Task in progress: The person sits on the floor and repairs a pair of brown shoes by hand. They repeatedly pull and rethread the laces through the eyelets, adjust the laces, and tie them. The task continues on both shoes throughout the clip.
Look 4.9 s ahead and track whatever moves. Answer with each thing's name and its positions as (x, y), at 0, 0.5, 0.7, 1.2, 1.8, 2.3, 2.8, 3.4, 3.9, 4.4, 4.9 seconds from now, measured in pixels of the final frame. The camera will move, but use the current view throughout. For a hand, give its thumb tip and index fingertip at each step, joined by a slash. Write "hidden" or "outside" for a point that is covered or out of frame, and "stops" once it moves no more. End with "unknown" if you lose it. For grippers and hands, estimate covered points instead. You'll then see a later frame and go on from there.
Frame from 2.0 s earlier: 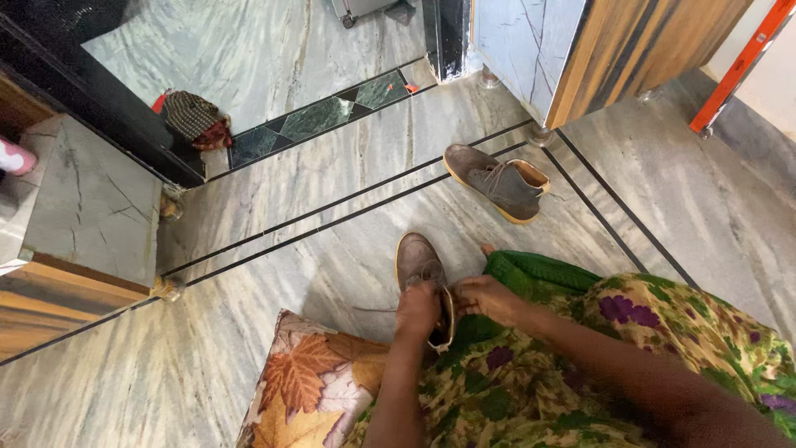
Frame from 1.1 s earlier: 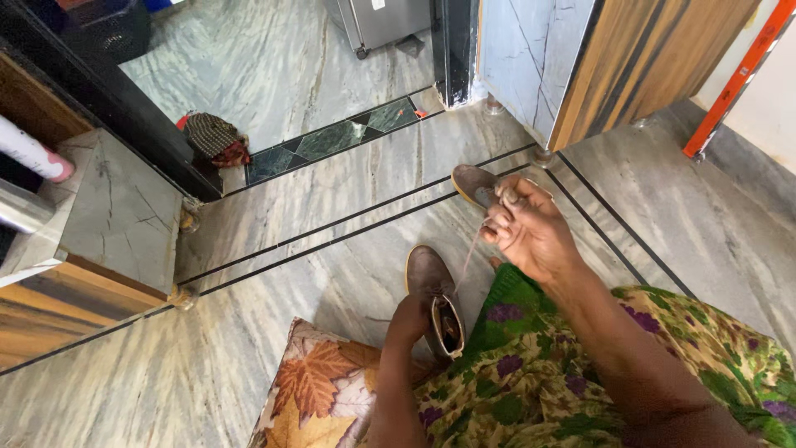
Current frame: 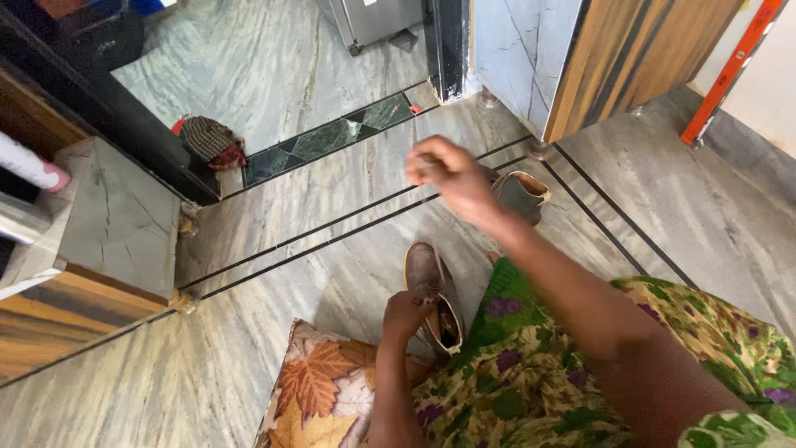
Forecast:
brown shoelace: (435, 249) (419, 297) (423, 299) (422, 298) (421, 293) (404, 268) (419, 268) (376, 284) (417, 283) (441, 293) (441, 293)
left hand: (431, 308)/(422, 313) (425, 299)/(422, 309) (424, 301)/(422, 312) (424, 300)/(421, 311) (422, 297)/(423, 300) (381, 261)/(388, 254) (419, 299)/(417, 300) (332, 270)/(340, 278) (412, 267)/(418, 263) (445, 297)/(442, 293) (445, 296)/(436, 297)
right hand: (419, 165)/(409, 160) (416, 285)/(411, 278) (431, 292)/(429, 289) (430, 300)/(433, 295) (428, 296)/(426, 283) (411, 264)/(406, 271) (403, 226)/(396, 233) (422, 289)/(427, 271) (452, 288)/(459, 297) stops

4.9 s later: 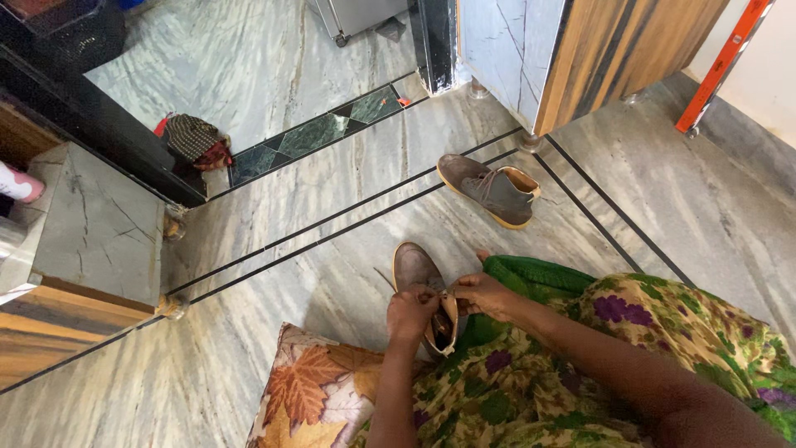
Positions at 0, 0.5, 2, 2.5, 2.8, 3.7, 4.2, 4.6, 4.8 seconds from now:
brown shoelace: (435, 294) (435, 294) (438, 294) (437, 294) (437, 293) (439, 292) (439, 290) (437, 275) (450, 240)
left hand: (439, 297)/(430, 297) (438, 300)/(427, 300) (436, 301)/(433, 298) (437, 299)/(434, 297) (438, 300)/(435, 296) (438, 299)/(435, 295) (436, 295)/(432, 293) (409, 277)/(409, 275) (400, 287)/(403, 284)
right hand: (447, 290)/(449, 298) (447, 290)/(448, 298) (446, 291)/(449, 301) (445, 291)/(449, 302) (444, 291)/(448, 302) (447, 291)/(447, 298) (446, 294)/(443, 298) (454, 251)/(455, 256) (478, 192)/(475, 194)

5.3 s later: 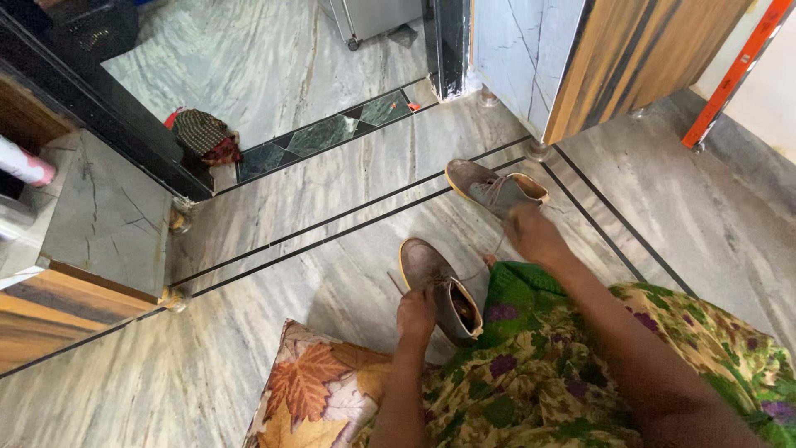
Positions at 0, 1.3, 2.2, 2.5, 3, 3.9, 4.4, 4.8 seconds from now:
brown shoelace: (468, 275) (434, 287) (427, 294) (437, 277) (429, 280) stops
left hand: (432, 288)/(428, 294) (431, 286)/(435, 301) (402, 284)/(399, 276) (428, 279)/(432, 275) (428, 273)/(434, 281) (428, 272)/(434, 276) stops
right hand: (498, 230)/(505, 227) (448, 280)/(440, 289) (456, 270)/(449, 285) (451, 252)/(441, 262) (435, 276)/(435, 269) (433, 292)/(444, 290) (438, 279)/(434, 279) (438, 275)/(436, 275)

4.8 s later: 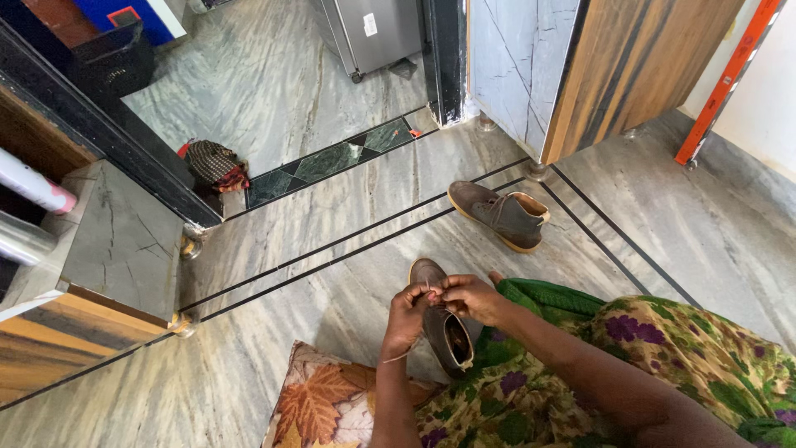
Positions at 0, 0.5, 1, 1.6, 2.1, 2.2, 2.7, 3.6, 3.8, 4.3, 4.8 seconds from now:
brown shoelace: (432, 295) (441, 306) (443, 309) (440, 309) (440, 314) (441, 316) (439, 304) (439, 308) (437, 307) (441, 306) (439, 298)
left hand: (434, 293)/(440, 291) (399, 298)/(409, 308) (423, 311)/(424, 303) (433, 315)/(435, 315) (422, 322)/(423, 327) (423, 322)/(425, 328) (430, 295)/(434, 300) (437, 302)/(437, 303) (436, 297)/(436, 305) (436, 304)/(437, 297) (434, 299)/(433, 290)
right hand: (442, 292)/(440, 292) (490, 251)/(491, 250) (470, 289)/(467, 286) (455, 315)/(450, 309) (465, 312)/(468, 314) (467, 315)/(471, 318) (458, 289)/(453, 295) (442, 303)/(428, 300) (438, 306)/(430, 298) (444, 302)/(440, 288) (444, 295)/(438, 290)

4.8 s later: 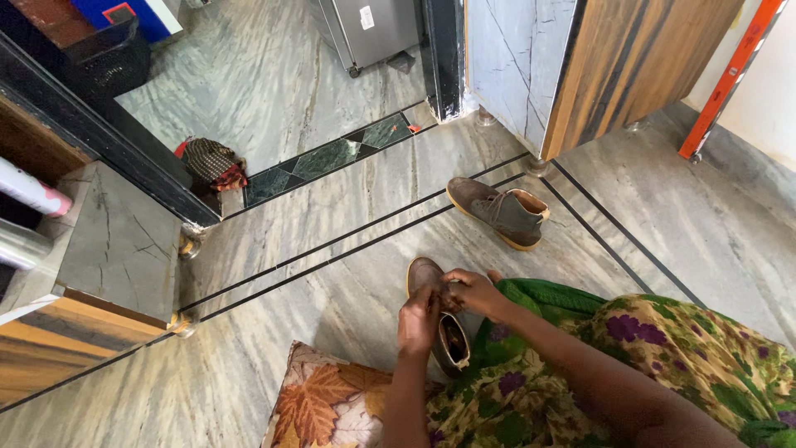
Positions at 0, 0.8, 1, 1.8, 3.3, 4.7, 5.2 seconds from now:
brown ankle boot: (439, 315) (439, 315) (440, 316) (437, 316) (435, 331) (434, 326) (429, 290)
brown shoelace: (442, 296) (441, 303) (443, 308) (439, 305) (379, 277) stops
left hand: (437, 297)/(435, 289) (434, 301)/(435, 293) (430, 311)/(428, 306) (427, 307)/(426, 314) (497, 410)/(464, 443) (355, 315)/(355, 311) (378, 309)/(381, 307)
right hand: (447, 293)/(441, 287) (452, 300)/(452, 301) (465, 301)/(470, 303) (454, 294)/(452, 292) (486, 294)/(487, 290) (448, 355)/(452, 322) (456, 289)/(445, 280)

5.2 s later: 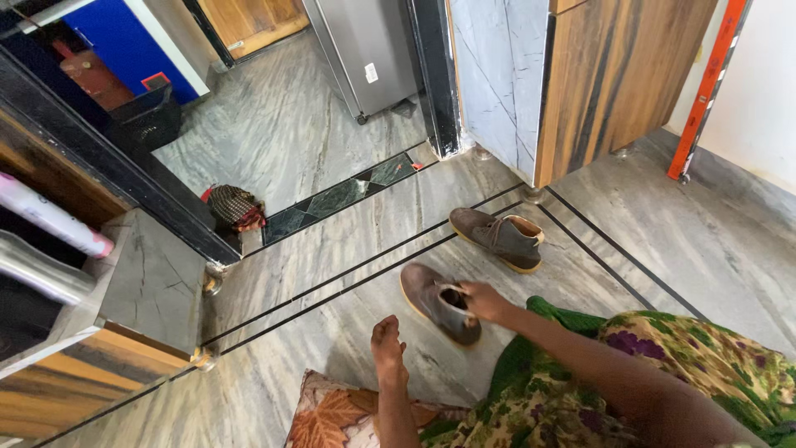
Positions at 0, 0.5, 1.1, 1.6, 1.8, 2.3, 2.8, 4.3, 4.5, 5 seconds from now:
brown ankle boot: (439, 302) (419, 252) (409, 278) (398, 290) stops
brown ankle boot: (498, 239) (487, 235) (493, 236) (495, 236) (490, 238) (457, 334) stops
brown shoelace: (493, 230) (493, 230) (493, 230) (493, 230) (493, 230) (493, 230) (450, 340) (483, 286) (486, 283) (484, 301)
left hand: (392, 321)/(395, 320) (393, 320)/(396, 320) (393, 320)/(394, 318) (401, 312)/(401, 308) (415, 317)/(413, 315) (415, 323)/(418, 322) (434, 337)/(433, 337) (450, 326)/(445, 309) (444, 326)/(442, 311) (450, 333)/(455, 334)
right hand: (464, 300)/(453, 292) (489, 241)/(501, 218) (405, 320)/(407, 318) (515, 244)/(515, 222) (504, 254)/(504, 241) (444, 357)/(434, 348) (465, 344)/(466, 338) (463, 337)/(466, 338) (460, 317)/(461, 325) (506, 265)/(504, 260)

